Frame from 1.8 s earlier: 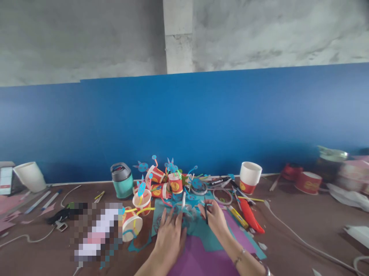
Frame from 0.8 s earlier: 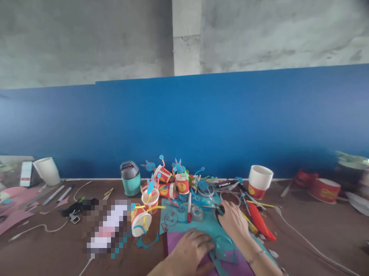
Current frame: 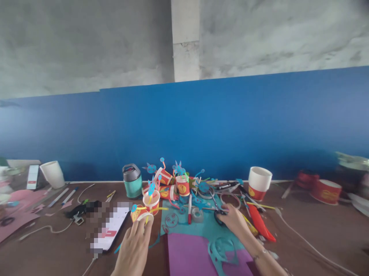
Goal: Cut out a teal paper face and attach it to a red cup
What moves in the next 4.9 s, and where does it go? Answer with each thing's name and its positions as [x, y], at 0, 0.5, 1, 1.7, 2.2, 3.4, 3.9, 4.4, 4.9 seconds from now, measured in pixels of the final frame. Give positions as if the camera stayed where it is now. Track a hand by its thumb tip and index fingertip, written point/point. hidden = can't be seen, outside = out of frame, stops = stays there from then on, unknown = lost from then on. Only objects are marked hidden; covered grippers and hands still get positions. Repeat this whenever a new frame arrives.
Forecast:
red paper cup with yellow straws: [144, 222] [139, 225] [198, 223] [191, 225] [195, 242] [198, 236] [198, 235] [198, 238] [197, 238]
roll of white tape: [230, 201] [230, 201] [230, 201] [230, 201] [230, 200] [201, 193] [204, 192] [220, 201] [234, 208]
left hand: [139, 235]/[153, 218] [133, 229]/[144, 222] [190, 205]/[192, 202] [188, 198]/[188, 201] [191, 218]/[192, 216] [193, 201]/[193, 204] [191, 198]/[190, 203] [187, 196]/[188, 200] [191, 200]/[194, 204]
right hand: [221, 214]/[221, 208] [221, 212]/[220, 211] [200, 233]/[192, 215] [200, 220]/[190, 223] [231, 205]/[227, 208] [201, 202]/[204, 216] [199, 200]/[205, 214] unknown

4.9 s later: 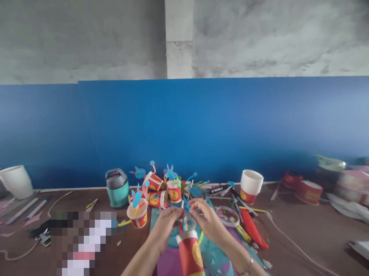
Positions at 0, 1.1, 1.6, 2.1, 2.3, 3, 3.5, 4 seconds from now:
left hand: [183, 209]/[186, 213] [182, 226]/[185, 212] [184, 223]/[184, 212] [191, 226]/[186, 211] [191, 226]/[187, 210] [188, 224]/[186, 206] [193, 222]/[189, 225] [188, 221]/[188, 225]
right hand: [190, 210]/[189, 214] [194, 224]/[191, 228] [193, 226]/[191, 231] [191, 226]/[194, 232] [189, 225]/[190, 224] unknown

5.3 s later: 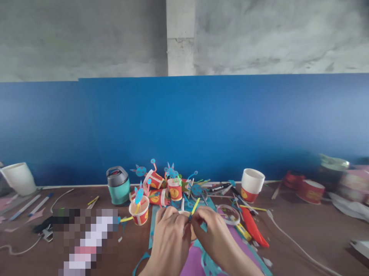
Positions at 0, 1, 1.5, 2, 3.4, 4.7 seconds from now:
red paper cup with yellow straws: [192, 233] [178, 246] [144, 236] [156, 238] [181, 254] [179, 255]
left hand: [187, 222]/[191, 228] [176, 215]/[176, 214] [149, 206]/[153, 206] [159, 208]/[160, 209] [179, 230]/[184, 226] [177, 232]/[181, 218]
right hand: [196, 220]/[196, 228] [209, 205]/[208, 209] [177, 224]/[174, 224] [172, 212]/[174, 214] [186, 208]/[181, 209] [188, 211]/[181, 210]

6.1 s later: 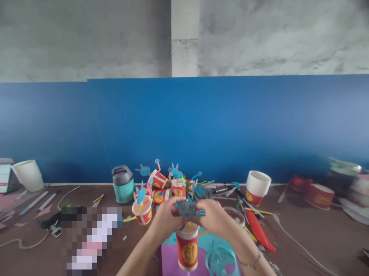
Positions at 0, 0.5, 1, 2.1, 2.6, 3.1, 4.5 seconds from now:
red paper cup with yellow straws: [187, 246] [190, 254] [185, 245] [191, 235] [189, 227] [193, 230] [193, 246]
teal paper face cutout: [187, 210] [190, 213] [187, 205] [181, 202] [176, 195] [190, 196] [186, 215]
left hand: [187, 221]/[187, 202] [194, 228]/[192, 221] [189, 215]/[189, 212] [188, 206]/[188, 206] [180, 195]/[184, 194] [169, 211]/[167, 216] [153, 238]/[164, 225]

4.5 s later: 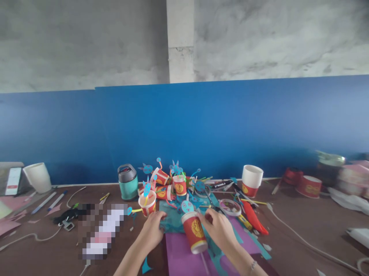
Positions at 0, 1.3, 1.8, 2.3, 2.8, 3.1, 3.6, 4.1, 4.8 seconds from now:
roll of white tape: [229, 207] [229, 207] [229, 207] [228, 204] [199, 208] [199, 207] [195, 209] [194, 212] [227, 207]
left hand: [158, 229]/[167, 218] [164, 217]/[168, 211] [164, 224]/[165, 222] [162, 212]/[166, 210] [183, 221]/[185, 206] [190, 233]/[195, 212] [186, 224]/[189, 227] [186, 227]/[189, 234] [177, 212]/[181, 214]
right hand: [199, 212]/[203, 222] [194, 223]/[194, 211] [200, 215]/[196, 205] [225, 208]/[222, 210] [198, 220]/[194, 224] [197, 221]/[194, 226] [194, 226]/[186, 224] [193, 228]/[188, 233] [218, 203]/[216, 201]

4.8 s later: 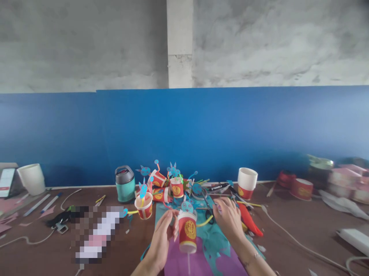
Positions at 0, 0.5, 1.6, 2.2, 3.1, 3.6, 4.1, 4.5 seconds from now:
left hand: [173, 213]/[178, 216] [187, 226]/[191, 223] [189, 234]/[184, 207] [187, 224]/[187, 232] [185, 226]/[187, 233] [185, 227]/[187, 235] [181, 217]/[180, 226] [189, 215]/[187, 225]
right hand: [214, 206]/[212, 204] [195, 217]/[195, 223] [188, 226]/[184, 216] [190, 218]/[189, 227] [188, 223]/[185, 229] [188, 225]/[186, 231] [203, 211]/[202, 207] [196, 220]/[193, 223]

